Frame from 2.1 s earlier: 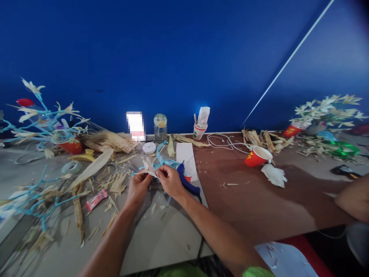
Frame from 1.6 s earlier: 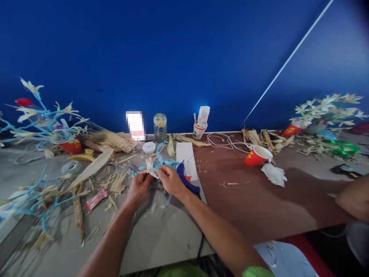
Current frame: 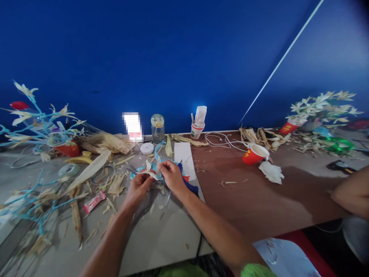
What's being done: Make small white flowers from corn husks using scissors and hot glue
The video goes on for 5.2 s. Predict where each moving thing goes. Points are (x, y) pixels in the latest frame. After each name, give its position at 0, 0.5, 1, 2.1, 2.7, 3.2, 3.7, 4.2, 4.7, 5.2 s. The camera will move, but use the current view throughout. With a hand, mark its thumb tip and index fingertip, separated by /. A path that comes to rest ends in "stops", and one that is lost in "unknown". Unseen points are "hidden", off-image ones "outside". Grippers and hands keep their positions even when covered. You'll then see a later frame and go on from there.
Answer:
white corn husk flower: (149, 171) (149, 169) (150, 172) (151, 173) (151, 172) (151, 172) (154, 175) (149, 174) (139, 173) (122, 176)
blue hot glue gun: (187, 182) (187, 182) (187, 182) (187, 182) (187, 182) (187, 182) (187, 182) (187, 182) (169, 186) (170, 187)
left hand: (156, 176)/(155, 175) (147, 172)/(149, 179) (152, 176)/(150, 181) (152, 177)/(153, 175) (151, 176)/(150, 174) (154, 177)/(151, 175) (155, 179)/(153, 178) (148, 178)/(146, 176) (139, 180)/(136, 175) (127, 183)/(125, 183)
right hand: (159, 166)/(160, 169) (162, 163)/(163, 165) (160, 165)/(161, 166) (157, 167)/(159, 169) (155, 169)/(157, 170) (154, 171)/(156, 171) (165, 162)/(166, 165) (175, 165)/(175, 166) (178, 175)/(177, 171) (144, 183)/(145, 180)

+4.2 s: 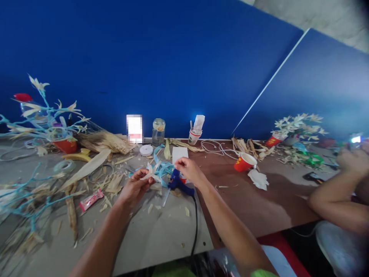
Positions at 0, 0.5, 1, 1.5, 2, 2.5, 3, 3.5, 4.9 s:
white corn husk flower: (151, 173) (142, 171) (128, 172) (136, 173) (151, 175) (151, 175) (155, 177) (157, 181) (156, 186)
black-handled scissors: hidden hidden hidden (157, 166) (177, 176) (178, 177) (184, 181) (186, 183) (190, 181)
left hand: (151, 177)/(148, 175) (143, 177)/(139, 173) (133, 179)/(130, 179) (138, 180)/(134, 178) (150, 178)/(148, 177) (150, 177)/(148, 177) (152, 177)/(150, 178) (154, 181)/(153, 182) (153, 184)/(152, 187)
right hand: (175, 166)/(176, 167) (177, 176)/(176, 173) (144, 182)/(144, 180) (156, 171)/(155, 163) (176, 180)/(170, 170) (174, 180)/(167, 174) (179, 186)/(172, 180) (186, 190)/(178, 184) (186, 186)/(180, 183)

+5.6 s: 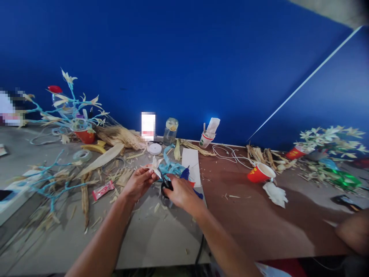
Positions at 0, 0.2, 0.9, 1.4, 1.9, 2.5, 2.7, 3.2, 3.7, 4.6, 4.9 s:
black-handled scissors: (165, 184) (159, 189) stops
left hand: (154, 170)/(154, 173) (153, 172)/(154, 171) (151, 170)/(151, 169) (157, 171)/(157, 171) (157, 170)/(159, 166) (157, 171)/(157, 171) (158, 172)/(158, 171) (157, 171)/(158, 173) (159, 171)/(159, 172) (157, 173)/(156, 170) (156, 173)/(155, 170)
right hand: (165, 188)/(165, 177) (159, 192)/(160, 186) (164, 177)/(162, 179) (163, 163)/(161, 168) (164, 162)/(162, 168) (163, 163)/(162, 168) (163, 163)/(161, 168) (164, 163)/(164, 166) (170, 160)/(170, 162) (186, 190)/(186, 182) (189, 187)/(187, 182)

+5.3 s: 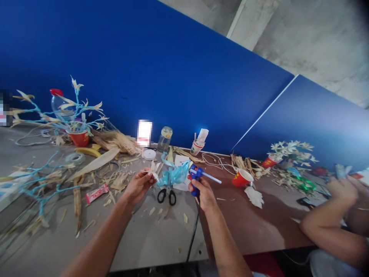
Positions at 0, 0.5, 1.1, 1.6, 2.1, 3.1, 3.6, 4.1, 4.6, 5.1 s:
white corn husk flower: (153, 170) (157, 176) (159, 176) (155, 172) stops
blue hot glue gun: (195, 175) (172, 178) (192, 169) (191, 180) (183, 183) stops
light blue ribbon bundle: (175, 175) (165, 176) (172, 177) (168, 178) stops
left hand: (152, 174)/(152, 173) (156, 179)/(157, 178) (158, 178)/(157, 178) (153, 174)/(154, 174) stops
right hand: (192, 180)/(189, 178) (176, 189)/(172, 174) (189, 174)/(185, 171) (193, 186)/(180, 184) (185, 190)/(179, 196) (182, 189)/(179, 199) stops

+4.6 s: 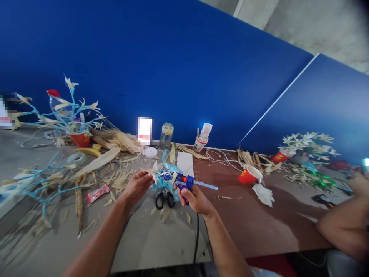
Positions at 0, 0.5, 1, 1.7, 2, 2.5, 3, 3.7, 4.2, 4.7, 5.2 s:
blue hot glue gun: (181, 182) (181, 182) (188, 173) (183, 178) (182, 176) (192, 168) (186, 172) (189, 173) stops
right hand: (182, 188)/(180, 199) (183, 188)/(181, 201) (187, 184)/(187, 176) (184, 186)/(188, 180) (184, 184)/(188, 178) (192, 175)/(197, 171) (185, 178)/(191, 174) (162, 173)/(160, 173) (162, 174)/(160, 176) (159, 177)/(157, 175) (158, 180)/(156, 174)

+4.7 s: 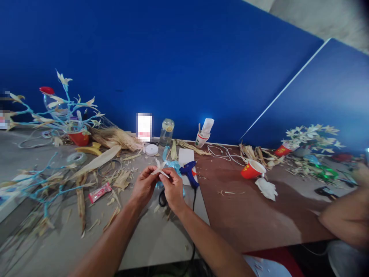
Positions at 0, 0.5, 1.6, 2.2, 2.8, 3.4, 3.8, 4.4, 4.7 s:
white corn husk flower: (160, 169) (158, 170) (161, 172) (159, 171) (163, 173) (156, 170) (152, 167) stops
right hand: (161, 175)/(159, 173) (161, 178)/(158, 172) (166, 170)/(166, 171) (180, 165)/(181, 169) (168, 168)/(171, 172) (181, 160)/(183, 172) (173, 169)/(176, 172) (173, 167)/(173, 175) (183, 161)/(173, 176)

